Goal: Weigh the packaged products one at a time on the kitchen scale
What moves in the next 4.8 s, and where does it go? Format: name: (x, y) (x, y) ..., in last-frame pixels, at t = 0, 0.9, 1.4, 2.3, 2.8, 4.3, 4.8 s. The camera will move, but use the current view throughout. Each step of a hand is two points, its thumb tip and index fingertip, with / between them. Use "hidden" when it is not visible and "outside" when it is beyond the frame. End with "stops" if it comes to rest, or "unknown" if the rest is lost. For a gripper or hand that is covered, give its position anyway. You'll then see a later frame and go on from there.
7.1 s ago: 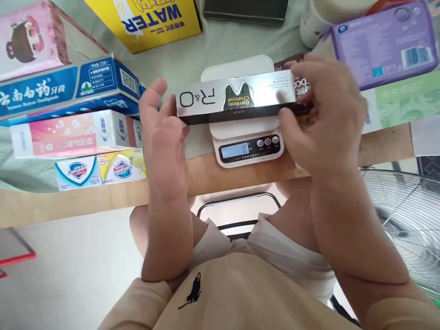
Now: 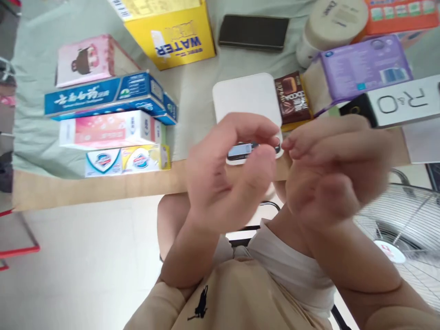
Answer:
yellow Safeguard soap box: (143, 159) (146, 164) (141, 170) (247, 91) (246, 102) (245, 109) (245, 109)
left hand: (279, 145)/(299, 138) (82, 174)/(86, 181) (59, 179)/(86, 184) (229, 147)/(227, 99) (242, 164)/(233, 101) (205, 133)/(177, 160) (205, 133)/(183, 155)
right hand: (277, 152)/(265, 137) (162, 176)/(155, 154) (144, 190)/(153, 156) (263, 113)/(278, 57) (260, 119)/(265, 79) unknown

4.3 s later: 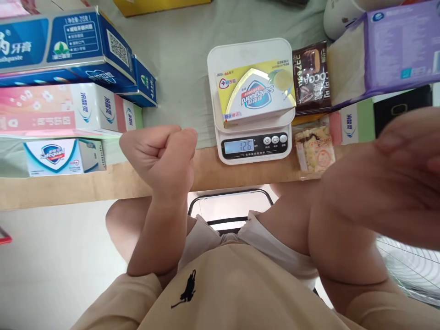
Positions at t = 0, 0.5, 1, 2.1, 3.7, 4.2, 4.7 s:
yellow Safeguard soap box: (256, 95) (256, 95) (256, 95) (407, 183) (412, 147) stops
small clear-wrapped snack packet: (315, 149) (315, 149) (315, 149) (315, 149) (309, 142) (309, 145) (309, 145)
left hand: (197, 128)/(158, 165) (196, 127)/(166, 158) (253, 140)/(235, 58) (362, 235)/(400, 206) unknown

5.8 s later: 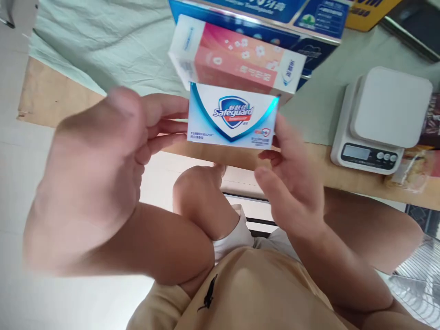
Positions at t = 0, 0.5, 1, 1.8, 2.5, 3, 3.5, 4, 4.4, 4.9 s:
white and blue Safeguard soap box: (232, 115) (400, 99) (410, 97) (410, 97) (410, 97) (410, 97) (408, 98) (403, 98) outside outside
right hand: (258, 166)/(261, 109) (429, 123)/(436, 97) outside outside outside outside (420, 138)/outside (406, 140)/outside outside outside

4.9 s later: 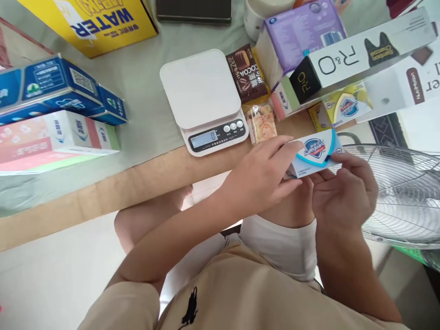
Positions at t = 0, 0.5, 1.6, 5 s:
white and blue Safeguard soap box: (314, 152) (317, 137) (308, 114) (308, 114)
left hand: (297, 179)/(303, 146) (297, 177)/(292, 177) (294, 173)/(287, 166) (28, 70)/(59, 82)
right hand: (332, 170)/(332, 161) (334, 152)/(334, 145) (304, 150)/(308, 145) unknown

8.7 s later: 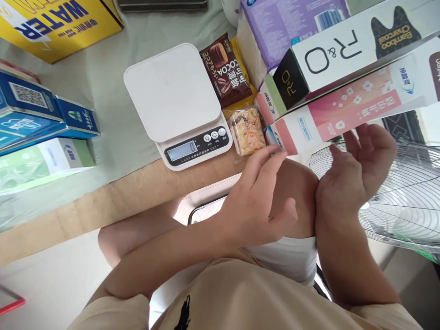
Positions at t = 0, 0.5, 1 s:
left hand: (291, 201)/(292, 155) (181, 224)/(173, 235) outside
right hand: (335, 162)/(368, 129) (226, 203)/(227, 185) (73, 199)/(60, 175)

